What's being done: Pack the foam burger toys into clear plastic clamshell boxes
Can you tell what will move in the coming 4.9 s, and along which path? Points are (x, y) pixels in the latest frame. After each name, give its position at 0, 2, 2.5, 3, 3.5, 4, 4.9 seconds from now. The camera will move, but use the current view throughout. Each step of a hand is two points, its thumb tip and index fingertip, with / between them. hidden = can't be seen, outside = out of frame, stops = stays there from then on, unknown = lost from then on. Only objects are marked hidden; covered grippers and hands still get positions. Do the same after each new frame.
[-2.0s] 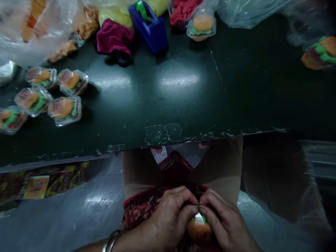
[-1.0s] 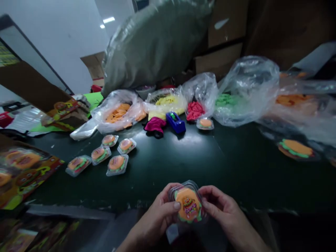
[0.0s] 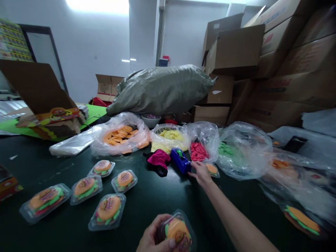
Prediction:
foam burger in clear clamshell box: (178, 233) outside (133, 196) stops
foam burger in clear clamshell box: (302, 220) hidden (298, 214) (265, 216) (210, 230) (209, 237) (211, 240)
left hand: (173, 241)/(174, 222) outside/(197, 241) unknown

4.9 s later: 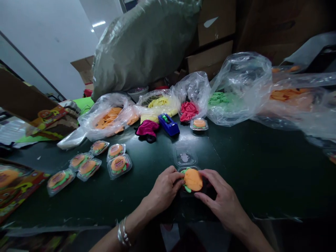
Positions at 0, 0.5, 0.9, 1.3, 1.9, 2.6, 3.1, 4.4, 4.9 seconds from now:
left hand: (183, 180)/(188, 181) (181, 177)/(187, 180) (181, 180)/(184, 175) (186, 183)/(188, 179) (190, 177)/(192, 179) (187, 150)/(187, 149) (186, 149)/(188, 148) (184, 190)/(197, 173) (190, 192)/(192, 170)
right hand: (198, 190)/(198, 174) (202, 176)/(197, 177) (196, 191)/(192, 182) (199, 191)/(195, 186) (200, 189)/(194, 183) (183, 192)/(180, 179) (184, 191)/(182, 181) (196, 194)/(201, 162) (198, 193)/(191, 172)

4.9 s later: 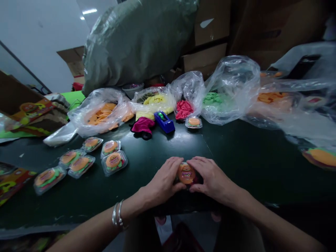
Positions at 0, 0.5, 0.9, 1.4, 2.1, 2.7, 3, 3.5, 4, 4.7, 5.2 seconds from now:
foam burger in clear clamshell box: (186, 174) (188, 173) (186, 175) (185, 180) outside outside outside outside outside outside outside
left hand: (184, 186)/(186, 165) (185, 185)/(186, 167) (178, 166)/(179, 161) (179, 170)/(180, 173) outside outside outside outside outside outside outside
right hand: (191, 186)/(185, 167) (193, 187)/(186, 169) (193, 186)/(188, 167) (192, 183)/(185, 172) outside outside outside outside outside outside (187, 250)/outside

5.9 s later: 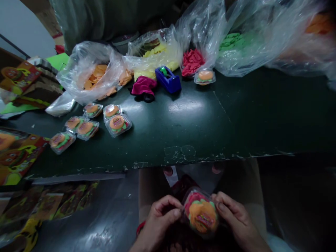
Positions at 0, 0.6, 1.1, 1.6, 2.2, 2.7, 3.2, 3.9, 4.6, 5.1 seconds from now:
foam burger in clear clamshell box: (202, 213) (200, 243) (183, 196) (190, 197) (194, 215) (194, 240) (186, 231) (180, 197) (184, 174) (189, 190)
left hand: (180, 203)/(180, 203) (193, 221)/(191, 225) (171, 186)/(168, 187) (175, 188)/(174, 190) (177, 210)/(177, 205) (189, 224)/(192, 217) (182, 210)/(182, 210) (165, 186)/(166, 185) (169, 160)/(169, 165) (179, 168)/(176, 173)
right hand: (212, 199)/(216, 213) (208, 223)/(216, 236) (199, 200)/(201, 212) (206, 198)/(210, 214) (209, 210)/(218, 226) (208, 229)/(222, 247) (196, 215)/(210, 229) (193, 212)/(195, 225) (201, 183)/(204, 198) (207, 207)/(202, 208)

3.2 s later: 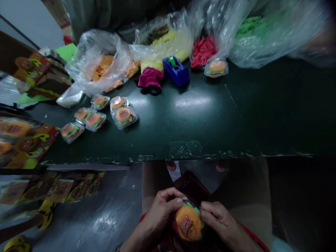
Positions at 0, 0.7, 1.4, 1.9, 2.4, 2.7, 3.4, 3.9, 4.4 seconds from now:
foam burger in clear clamshell box: (188, 221) (184, 189) (190, 168) (194, 183) (194, 231) (195, 234) (212, 211) (218, 201) (205, 207)
left hand: (185, 201)/(185, 201) (170, 178)/(170, 176) (174, 152)/(174, 157) (185, 161)/(181, 166) (190, 209)/(186, 214) (191, 211)/(192, 216) (196, 201)/(195, 194) (207, 189)/(202, 188) (200, 189)/(196, 189)
right hand: (199, 207)/(212, 221) (196, 204)/(197, 216) (207, 177)/(208, 192) (212, 200)/(205, 201) (210, 221)/(208, 219) (211, 226)/(211, 225) (227, 203)/(226, 201) (235, 199)/(233, 197) (216, 189)/(216, 192)

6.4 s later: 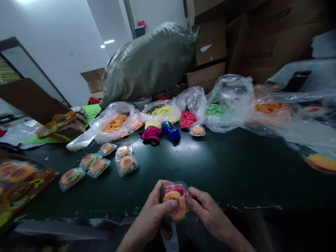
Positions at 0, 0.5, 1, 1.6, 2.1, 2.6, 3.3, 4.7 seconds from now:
foam burger in clear clamshell box: (175, 202) (158, 180) (156, 175) (157, 175) (158, 183) (169, 193) (169, 199) hidden
foam burger in clear clamshell box: (322, 164) (322, 164) (322, 164) (322, 164) (322, 164) (322, 164) (322, 164) (325, 156)
left hand: (178, 203)/(174, 192) (160, 175)/(160, 171) (157, 173)/(157, 170) (158, 172)/(157, 170) (159, 179)/(157, 174) (173, 195)/(167, 182) (168, 202)/(163, 186) (221, 141)/(213, 142)
right hand: (186, 198)/(189, 211) (171, 168)/(176, 175) unknown

